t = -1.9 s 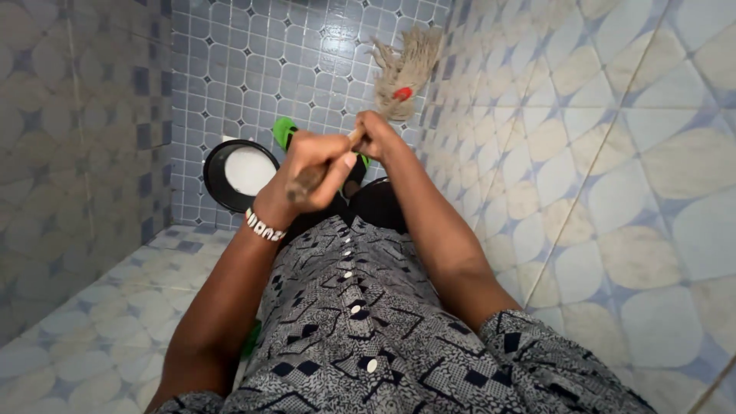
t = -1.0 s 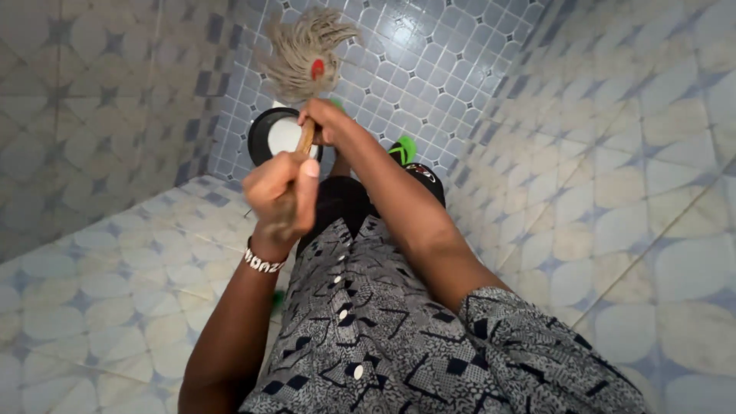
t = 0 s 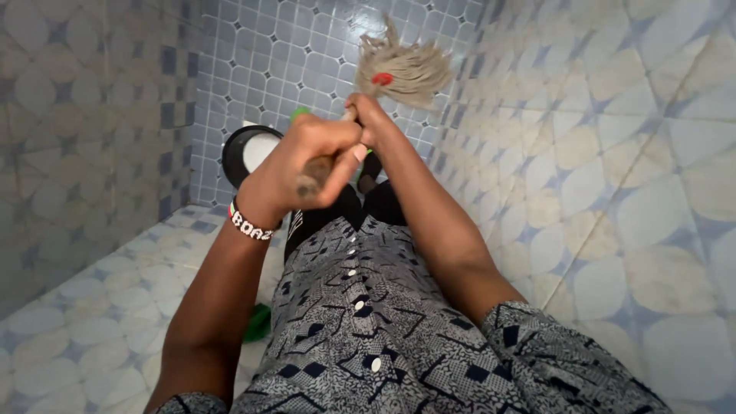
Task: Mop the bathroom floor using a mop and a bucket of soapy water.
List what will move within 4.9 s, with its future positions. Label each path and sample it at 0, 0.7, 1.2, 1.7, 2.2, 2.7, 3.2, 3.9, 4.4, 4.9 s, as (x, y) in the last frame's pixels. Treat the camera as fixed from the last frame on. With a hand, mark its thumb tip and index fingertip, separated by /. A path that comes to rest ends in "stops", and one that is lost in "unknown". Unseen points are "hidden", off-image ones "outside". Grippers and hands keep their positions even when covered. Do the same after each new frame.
string mop with wooden handle and red cap: (382, 79) outside outside outside outside (402, 124) (360, 139) (332, 62) (339, 200) (317, 225)
left hand: (359, 151)/(343, 163) (277, 109)/(258, 120) (280, 8)/(292, 19) outside outside (338, 25)/(338, 30) (247, 61)/(245, 45) (219, 2)/outside (242, 190)/(240, 180) (250, 230)/(253, 215)
right hand: (347, 101)/(351, 107) (267, 61)/(274, 64) (353, 8)/(355, 12) outside outside (382, 108)/(381, 114) (344, 117)/(345, 117) (321, 45)/(323, 45) (336, 179)/(339, 179) (306, 180)/(317, 179)

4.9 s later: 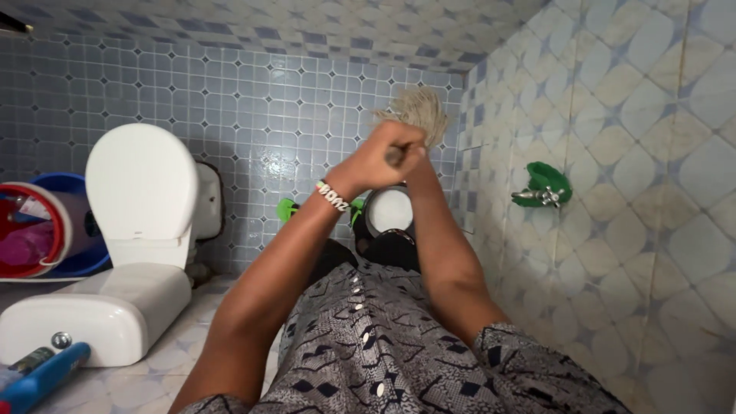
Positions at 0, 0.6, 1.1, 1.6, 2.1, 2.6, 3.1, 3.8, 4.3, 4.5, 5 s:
string mop with wooden handle and red cap: (420, 117) (273, 112) (313, 135) (438, 132) (341, 123) (203, 118) (269, 149) (401, 166) (251, 165) (215, 171) (262, 178)
left hand: (418, 157)/(403, 156) (347, 201)/(341, 195) (422, 215)/(409, 205) (420, 212)/(403, 219) (306, 143)/(301, 157) (276, 159)/(259, 173) (331, 172)/(318, 169) (288, 138)/(279, 130) (291, 177)/(294, 152) (381, 182)/(371, 171) (288, 137)/(281, 136)
right hand: (388, 150)/(387, 140) (298, 153)/(298, 152) (355, 167)/(359, 167) (416, 159)/(416, 161) (320, 131)/(320, 137) (257, 149)/(261, 153) (317, 154)/(321, 161) (364, 149)/(356, 157) (270, 134)/(272, 154) (273, 153)/(285, 169) (298, 143)/(300, 150)

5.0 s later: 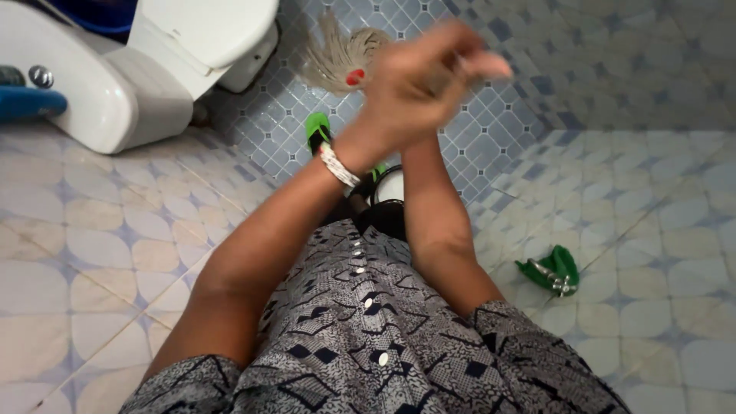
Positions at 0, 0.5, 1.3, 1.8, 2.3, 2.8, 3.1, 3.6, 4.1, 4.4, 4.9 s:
string mop with wooden handle and red cap: (355, 77) (444, 115) (415, 18) outside outside outside (301, 31) (392, 206) (418, 133) (418, 90) (417, 211)
left hand: (481, 65)/(478, 59) (429, 22)/(417, 30) (461, 71)/(428, 86) outside outside outside outside (534, 103)/(536, 115) (615, 98)/(609, 107) (566, 133)/(565, 135) (597, 209)/(598, 218)
right hand: (389, 70)/(384, 77) (440, 105)/(440, 106) (417, 41)/(402, 58) outside outside (325, 22)/(327, 27) (337, 93)/(340, 90) (414, 183)/(416, 181) (421, 113)/(421, 108) (409, 99)/(410, 93) (406, 183)/(409, 174)

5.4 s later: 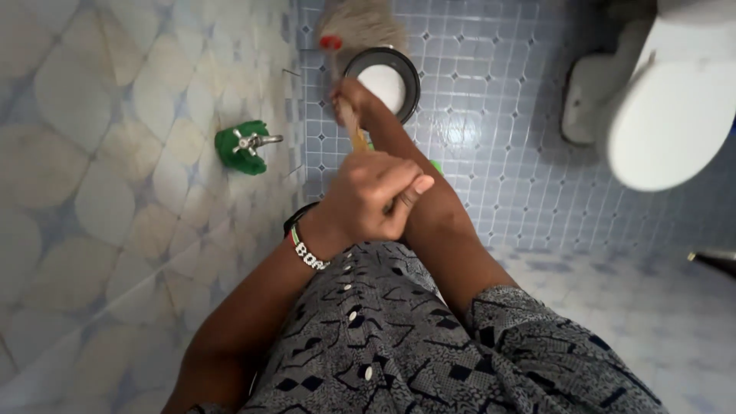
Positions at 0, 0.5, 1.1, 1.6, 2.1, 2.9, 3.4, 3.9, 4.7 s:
string mop with wooden handle and red cap: (331, 45) (364, 140) (470, 202) (433, 51) (300, 75) (487, 199) (562, 216) (621, 226) (657, 244)
left hand: (429, 176)/(406, 190) (420, 210)/(418, 219) (586, 233)/(586, 231) (464, 176)/(481, 163) (472, 170)/(478, 136) (732, 330)/(693, 301) outside (624, 202)/(628, 199) (573, 249)/(588, 254)
right hand: (333, 90)/(335, 96) (350, 161)/(349, 162) (456, 141)/(451, 143) (419, 48)/(415, 46) (349, 109)/(342, 110) (517, 201)/(504, 194) (571, 184)/(562, 180) (547, 168)/(545, 167) (562, 213)/(561, 207)

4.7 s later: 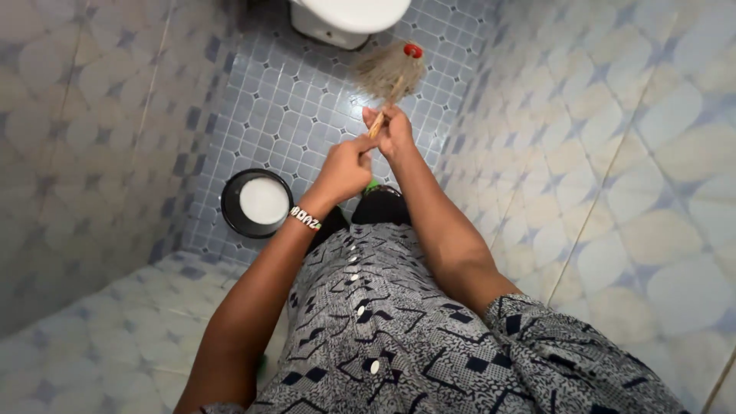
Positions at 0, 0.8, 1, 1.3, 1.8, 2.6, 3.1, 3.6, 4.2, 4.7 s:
string mop with wooden handle and red cap: (411, 54) outside outside outside outside outside outside outside outside outside
left hand: (363, 157)/(376, 142) (441, 85)/(459, 59) (465, 46)/(482, 15) outside outside outside outside outside outside outside
right hand: (385, 109)/(380, 108) (431, 57)/(429, 50) (445, 30)/(444, 23) outside outside outside outside outside outside outside

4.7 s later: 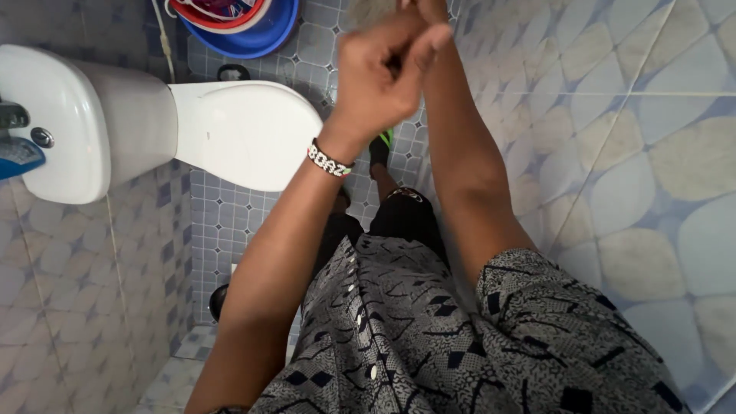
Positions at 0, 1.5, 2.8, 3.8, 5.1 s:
string mop with wooden handle and red cap: (374, 12) (334, 141) (363, 221) (338, 241) (368, 238)
left hand: (441, 31)/(424, 51) (321, 297)/(323, 301) (317, 361)/(319, 320) (320, 303)/(322, 277) (290, 356)/(303, 341)
right hand: outside/(404, 4) (334, 136)/(338, 137) (362, 208)/(358, 210) (344, 196)/(348, 189) (358, 221)/(358, 222)

